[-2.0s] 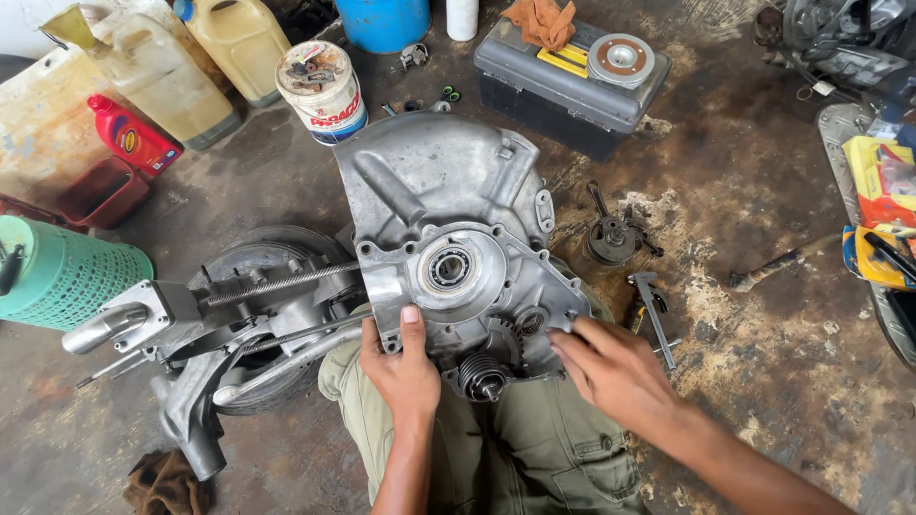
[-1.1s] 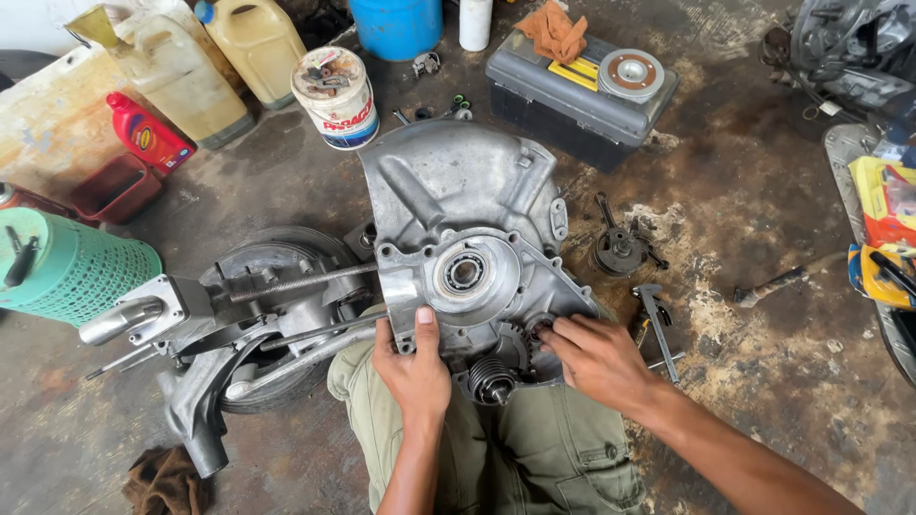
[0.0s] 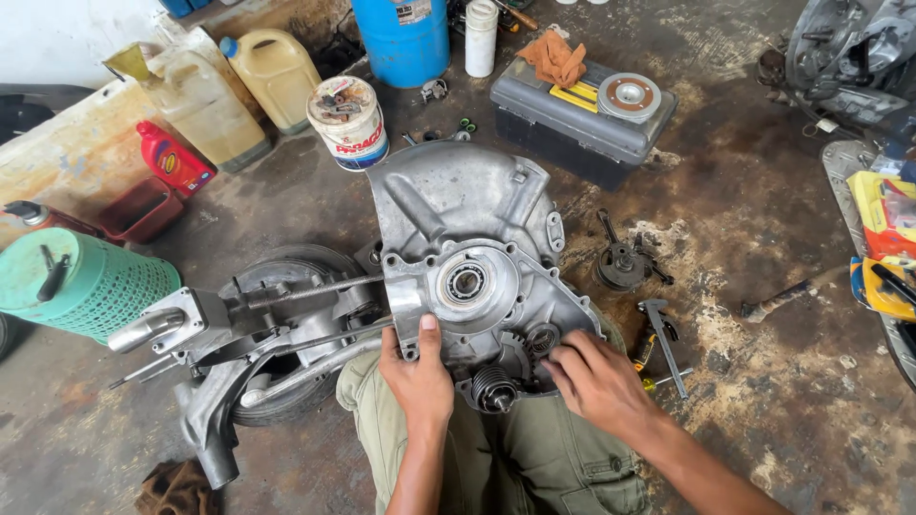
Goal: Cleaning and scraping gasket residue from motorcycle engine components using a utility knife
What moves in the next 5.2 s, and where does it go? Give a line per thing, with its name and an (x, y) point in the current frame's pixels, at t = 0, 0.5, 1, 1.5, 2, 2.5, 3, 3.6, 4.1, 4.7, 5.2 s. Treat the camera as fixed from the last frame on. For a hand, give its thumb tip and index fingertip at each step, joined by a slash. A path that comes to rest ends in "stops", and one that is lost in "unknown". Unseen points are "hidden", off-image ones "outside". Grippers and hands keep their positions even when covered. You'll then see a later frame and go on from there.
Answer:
silver engine crankcase half: (472, 275) (472, 276) (473, 259) (520, 139) (514, 216) (496, 245) (496, 247) (493, 246) (488, 232) stops
left hand: (428, 321)/(424, 317) (425, 320)/(420, 314) (423, 299)/(393, 302) (477, 121)/(473, 150) (490, 183)/(478, 206) (479, 208)/(462, 227) (480, 212)/(468, 230) (473, 213)/(464, 226) (458, 203)/(452, 210) (464, 205)/(459, 217) (465, 204)/(459, 219)
right hand: (547, 360)/(557, 357) (558, 313)/(562, 299) (567, 283)/(573, 270) (579, 163)/(588, 174) (532, 255)/(533, 268) (496, 290)/(507, 293) (496, 290)/(510, 293) (494, 290)/(508, 289) (492, 277)/(504, 274) stops

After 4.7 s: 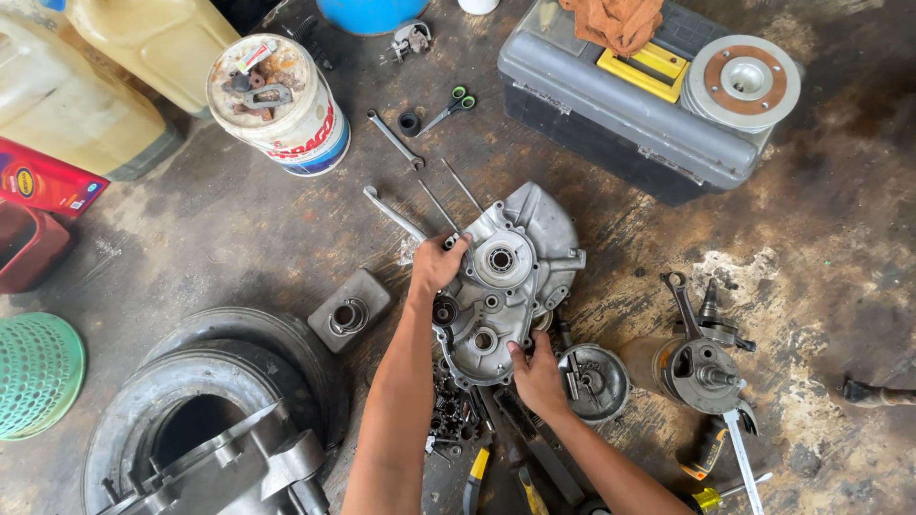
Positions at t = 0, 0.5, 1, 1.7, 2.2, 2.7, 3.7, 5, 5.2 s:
silver engine crankcase half: (502, 282) (501, 286) (500, 288) (511, 313) (514, 329) stops
small yellowish engine part: hidden hidden hidden hidden hidden hidden hidden (522, 230) (496, 134)
left hand: (468, 238)/(462, 248) (470, 238)/(461, 251) (468, 240)/(454, 247) (431, 292)/(414, 284) (428, 400)/(429, 391) (433, 408)/(431, 401) (459, 479)/(440, 468) (534, 250)/(506, 209) (516, 158)/(470, 115)
right hand: (510, 346)/(527, 338) (511, 346)/(528, 337) (508, 350)/(527, 339) (591, 364)/(585, 353) (588, 421)/(586, 397) (580, 430)/(571, 414) (561, 452)/(550, 433) (613, 158)/(623, 124) (584, 108)/(617, 39)

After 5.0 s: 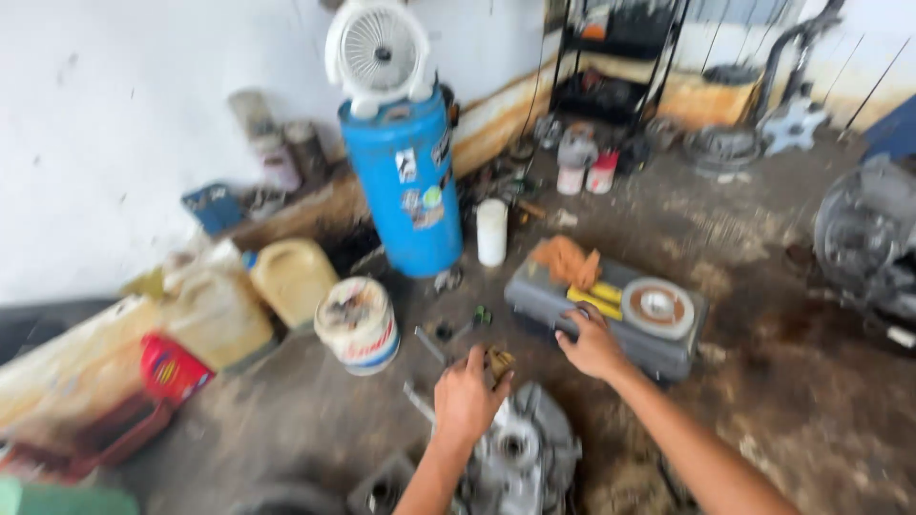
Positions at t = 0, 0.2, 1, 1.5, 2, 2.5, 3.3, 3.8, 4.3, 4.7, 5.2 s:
orange rag: (567, 262) (567, 262) (537, 325) (508, 438) outside outside outside outside outside outside outside
small yellowish engine part: (498, 363) (486, 316) (468, 298) (452, 448) outside outside outside outside outside outside outside
left hand: (506, 376)/(488, 351) (497, 329)/(471, 306) (473, 316)/(458, 279) (467, 474)/(444, 409) outside/(449, 501) outside/(452, 512) outside/(438, 512) outside/(441, 512) outside outside outside
right hand: (561, 335)/(564, 316) (550, 311)/(562, 273) (570, 295)/(562, 284) (524, 427)/(511, 378) outside/(462, 497) outside/(470, 508) (526, 501)/(513, 448) outside/(463, 514) outside (541, 497)/(520, 474) outside

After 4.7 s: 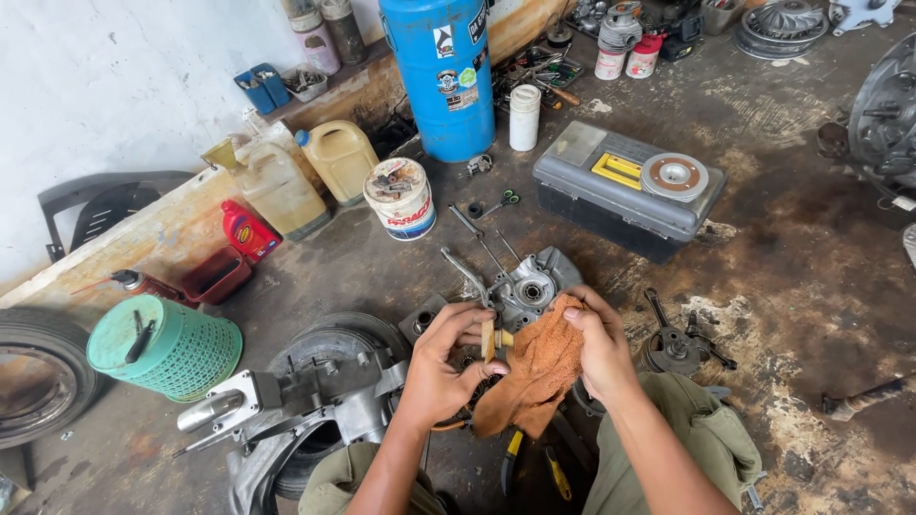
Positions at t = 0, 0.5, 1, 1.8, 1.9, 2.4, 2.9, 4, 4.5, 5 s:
orange rag: (538, 365) (541, 349) (538, 350) (512, 359) (520, 358) (513, 357) (528, 349) (528, 352) (530, 345) (534, 344)
small yellowish engine part: (494, 340) (484, 338) (491, 332) (500, 328) (497, 326) (492, 330) (480, 324) (491, 317) (500, 325) (505, 333)
left hand: (510, 370)/(493, 317) (485, 349)/(498, 321) (481, 331)/(500, 304) (497, 332)/(501, 322) (491, 328)/(500, 319) (489, 330)/(497, 320) (457, 319)/(485, 315) (487, 324)/(482, 298) (506, 340)/(500, 321) (514, 348)/(503, 340)
right hand: (572, 316)/(555, 300) (533, 342)/(544, 312) (520, 356)/(525, 334) (509, 349)/(504, 338) (503, 353)/(497, 341) (505, 348)/(502, 335) (540, 332)/(537, 318) (525, 336)/(532, 317) (515, 339)/(515, 323) (520, 343)/(519, 329)

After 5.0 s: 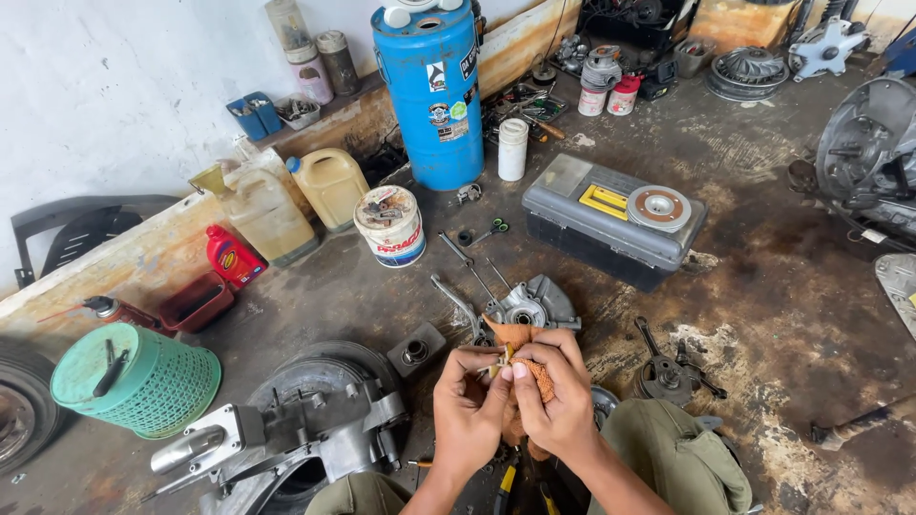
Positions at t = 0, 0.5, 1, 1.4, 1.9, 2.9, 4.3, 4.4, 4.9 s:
orange rag: (531, 372) (533, 375) (532, 371) (533, 369) (545, 375) (548, 360) (536, 375) (537, 376) (523, 385)
small yellowish engine part: (501, 360) (504, 360) (508, 361) (505, 359) (495, 352) (504, 344) stops
left hand: (510, 375)/(499, 368) (512, 376)/(499, 368) (510, 373)/(501, 368) (510, 372)/(497, 368) (496, 365)/(488, 354) (497, 362)/(491, 354) (496, 360)/(504, 334) stops
right hand: (517, 371)/(516, 357) (514, 371)/(518, 357) (521, 369)/(521, 352) (517, 373)/(516, 359) (567, 356)/(568, 340) (526, 374)/(539, 360) (519, 359)/(526, 348) (521, 359)/(524, 348) (515, 362)/(512, 349)

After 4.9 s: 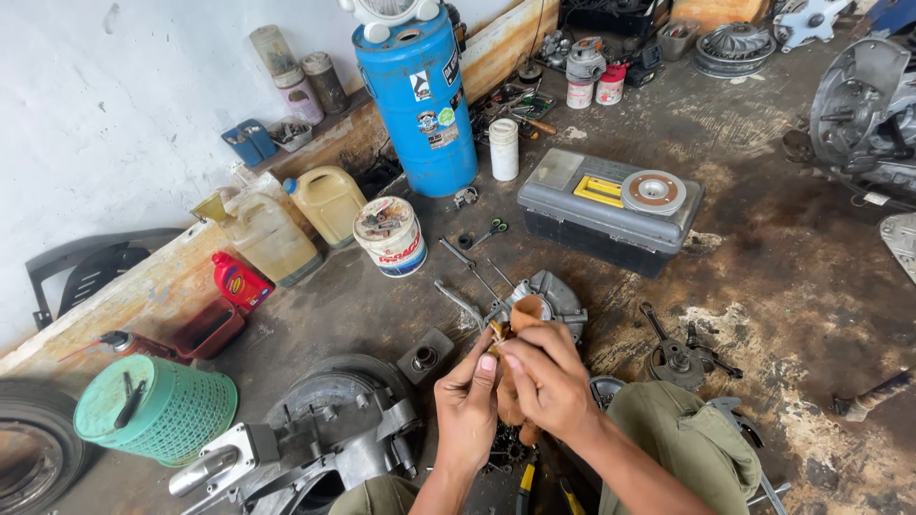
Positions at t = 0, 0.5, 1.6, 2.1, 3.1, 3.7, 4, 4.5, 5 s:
orange rag: (515, 379) (519, 374) (541, 371) (552, 390) (545, 394) (551, 414) (546, 420) (549, 401) (553, 387)
small yellowish engine part: (497, 336) (498, 337) (498, 351) (504, 351) (502, 366) (503, 367) (499, 366) (506, 366) (520, 365)
left hand: (491, 362)/(493, 332) (493, 362)/(498, 332) (473, 362)/(495, 337) (509, 385)/(471, 324) (507, 382)/(506, 347) (512, 383)/(505, 364) (509, 384)/(504, 366) (516, 383)/(505, 357) (522, 390)/(511, 355)
right hand: (506, 358)/(501, 345) (512, 350)/(508, 339) (541, 365)/(548, 344) (556, 350)/(544, 331) (530, 387)/(526, 371) (535, 373)/(526, 371) (535, 366)/(522, 365) (533, 377)/(522, 347) (542, 376)/(544, 343)

